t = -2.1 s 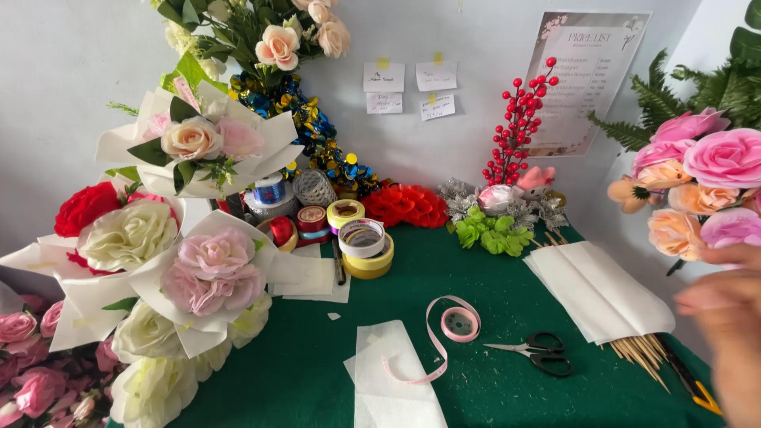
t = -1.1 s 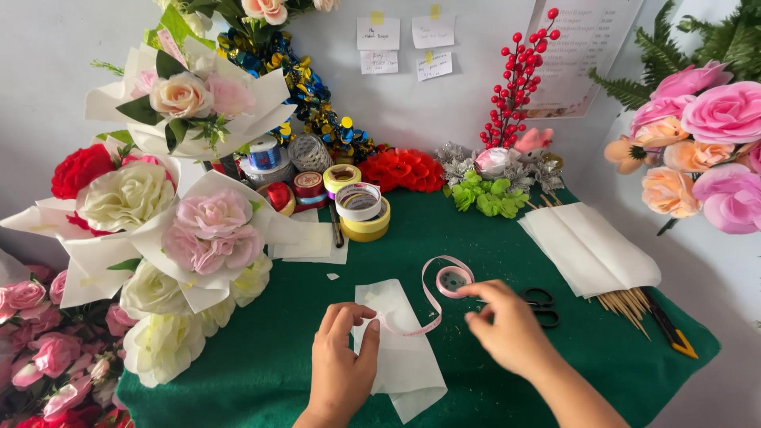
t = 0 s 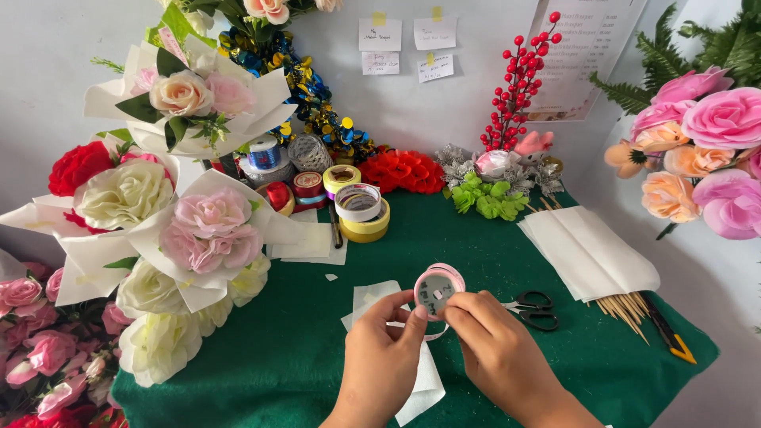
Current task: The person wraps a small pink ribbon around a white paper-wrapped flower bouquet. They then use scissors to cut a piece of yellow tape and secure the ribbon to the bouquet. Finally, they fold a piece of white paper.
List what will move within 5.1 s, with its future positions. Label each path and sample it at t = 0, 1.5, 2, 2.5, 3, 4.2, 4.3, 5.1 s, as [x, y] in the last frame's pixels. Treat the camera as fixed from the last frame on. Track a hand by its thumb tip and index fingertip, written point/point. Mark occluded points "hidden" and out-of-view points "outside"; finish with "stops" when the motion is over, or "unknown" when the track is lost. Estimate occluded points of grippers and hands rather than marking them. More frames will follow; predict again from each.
pink ribbon spool: [438, 292] [423, 260] [437, 378] [422, 321] [406, 331] [417, 324] [420, 323] [433, 317]
left hand: [423, 306]/[418, 294] [427, 245]/[427, 257] [438, 367]/[459, 379] [426, 318]/[436, 323] [417, 319]/[430, 331] [427, 309]/[426, 318] [435, 322]/[429, 314] [429, 320]/[432, 306]
right hand: [459, 320]/[442, 315] [419, 318]/[424, 319] [455, 359]/[438, 333] [439, 267]/[419, 278] [434, 290]/[431, 325] [426, 325]/[419, 325] [431, 326]/[425, 321] [455, 313]/[436, 296]

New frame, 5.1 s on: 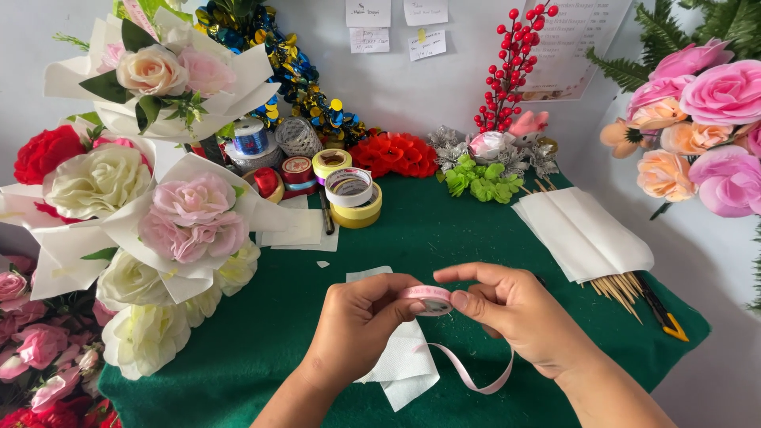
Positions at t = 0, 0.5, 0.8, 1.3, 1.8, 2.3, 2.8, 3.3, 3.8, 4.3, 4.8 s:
pink ribbon spool: [427, 301] [432, 293] [431, 293] [427, 295] [410, 285] [416, 285] [408, 280] [411, 281] [415, 276] [416, 276] [413, 283]
left hand: [423, 304]/[426, 290] [420, 289]/[425, 276] [424, 301]/[425, 275] [431, 278]/[434, 283] [423, 279]/[420, 260] [396, 276]/[410, 261] [400, 272]/[411, 248] [394, 270]/[420, 257] [398, 263]/[414, 256] [407, 270]/[412, 249] [392, 272]/[406, 256]
right hand: [450, 297]/[430, 280] [453, 285]/[432, 289] [456, 287]/[442, 288] [437, 291]/[434, 310] [429, 298]/[413, 291] [435, 302]/[420, 293] [436, 291]/[410, 272] [432, 291]/[417, 291] [434, 291]/[424, 290] [434, 296]/[427, 301] [429, 303]/[416, 297]

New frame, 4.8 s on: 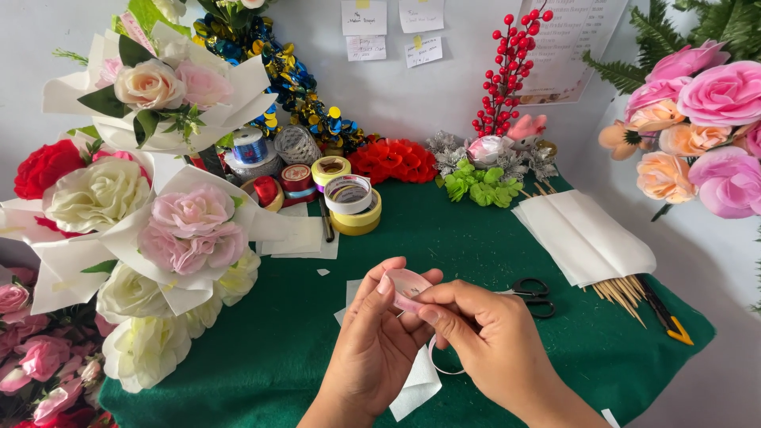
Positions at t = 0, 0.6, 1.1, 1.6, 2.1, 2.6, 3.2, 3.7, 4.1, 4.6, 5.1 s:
pink ribbon spool: [410, 291] [416, 284] [418, 290] [416, 292] [418, 296] [419, 300] [421, 305] [430, 317] [423, 334] [418, 334] [430, 326]
left hand: [390, 281]/[403, 265] [415, 290]/[417, 250] [397, 282]/[424, 256] [391, 283]/[423, 264] [416, 300]/[419, 265] [402, 302]/[431, 274] [405, 293]/[426, 278] [434, 321]/[435, 289] [427, 338]/[420, 320] [425, 331]/[410, 326] [433, 321]/[425, 311]
right hand: [427, 311]/[414, 306] [430, 312]/[423, 307] [435, 312]/[428, 312] [433, 320]/[422, 305] [428, 322]/[420, 313] [433, 322]/[427, 320] [438, 324]/[430, 318] [447, 323]/[436, 331] [447, 332]/[434, 339] [453, 323]/[459, 344] [460, 315]/[457, 331]

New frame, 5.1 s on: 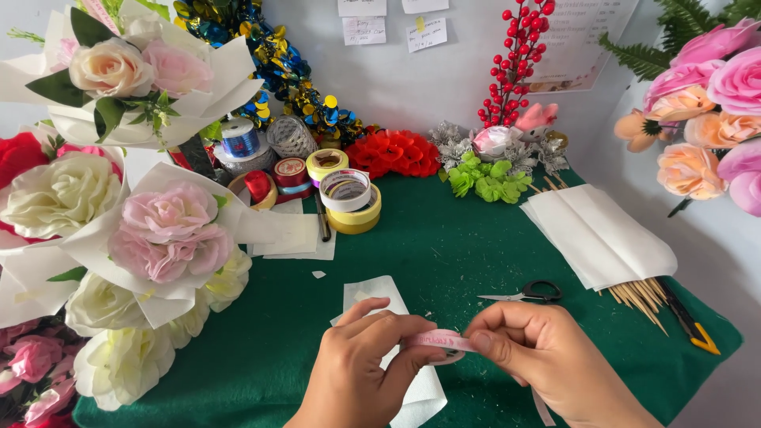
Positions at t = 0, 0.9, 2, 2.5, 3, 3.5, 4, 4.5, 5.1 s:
pink ribbon spool: [436, 346] [446, 350] [460, 353] [460, 360] [458, 349] [443, 333] [438, 350] [449, 347] [444, 344]
left hand: [441, 345]/[432, 333] [450, 347]/[443, 328] [452, 347]/[453, 332] [464, 372]/[453, 354] [463, 355]/[455, 350] [469, 345]/[445, 303] [435, 360]/[435, 328] [478, 377]/[459, 343] [457, 360]/[437, 363]
right hand: [470, 331]/[466, 349] [478, 337]/[462, 355] [481, 327]/[479, 356] [465, 354]/[473, 372] [485, 340]/[476, 359] [452, 347]/[464, 360] [466, 353]/[461, 368] [456, 356]/[459, 369] [467, 349]/[457, 336]

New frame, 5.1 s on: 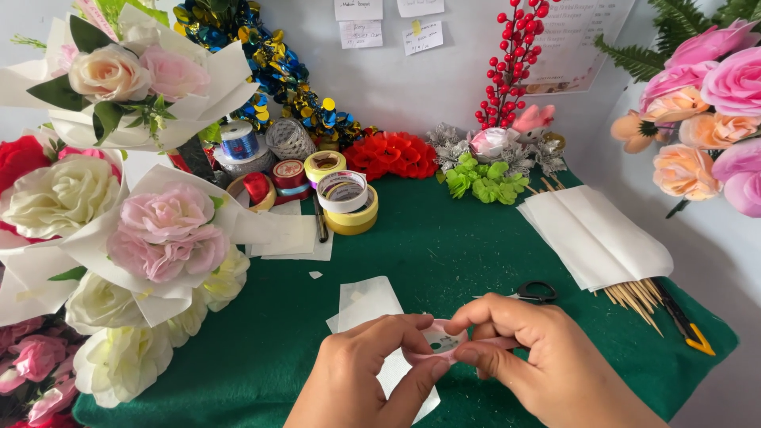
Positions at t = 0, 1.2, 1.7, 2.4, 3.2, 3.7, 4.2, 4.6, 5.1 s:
pink ribbon spool: [434, 342] [436, 378] [420, 395] [424, 382] [417, 371] [424, 374] [429, 386] [422, 370] [384, 302]
left hand: [444, 357]/[426, 360] [457, 403]/[411, 404] outside/[416, 389] [450, 410]/[444, 345] [449, 387]/[430, 336] [445, 391]/[441, 344] [456, 405]/[449, 348] [435, 381]/[443, 342] [397, 312]/[390, 274]
right hand: [457, 347]/[448, 335] [453, 395]/[468, 391] [450, 411]/[454, 409] [435, 391]/[422, 376] [434, 374]/[429, 374] [438, 373]/[442, 378] [436, 375]/[441, 375] [546, 303]/[564, 348] [623, 256]/[604, 281]

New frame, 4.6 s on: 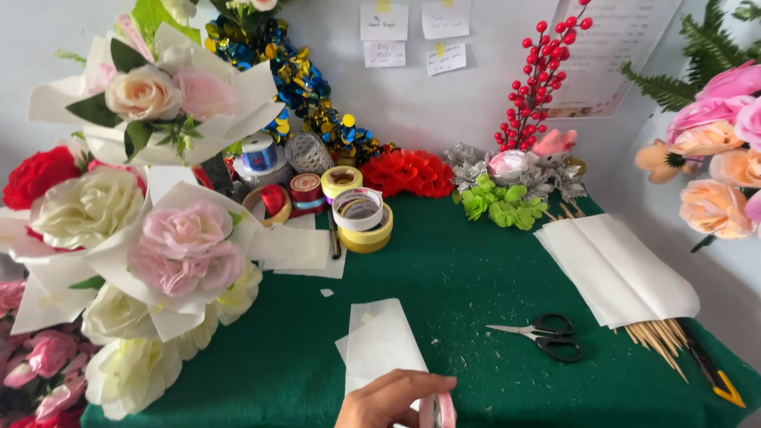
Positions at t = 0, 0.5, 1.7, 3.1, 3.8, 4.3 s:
pink ribbon spool: [438, 411] [400, 335] [345, 312] [359, 308] stops
yellow tape roll: [364, 226] [364, 226] [364, 226] [364, 218] [369, 196] [495, 252]
white tape roll: [358, 209] [358, 209] [358, 209] [352, 206] [338, 200] [380, 229]
left hand: [450, 425]/[459, 382] [414, 348]/[407, 306] [351, 302]/[336, 289] [367, 307]/[353, 290] stops
right hand: [572, 352]/[590, 403] [656, 308]/[634, 333] [415, 288]/[412, 270] [371, 244]/[368, 214] [382, 231]/[361, 191] [468, 281]/[469, 290]

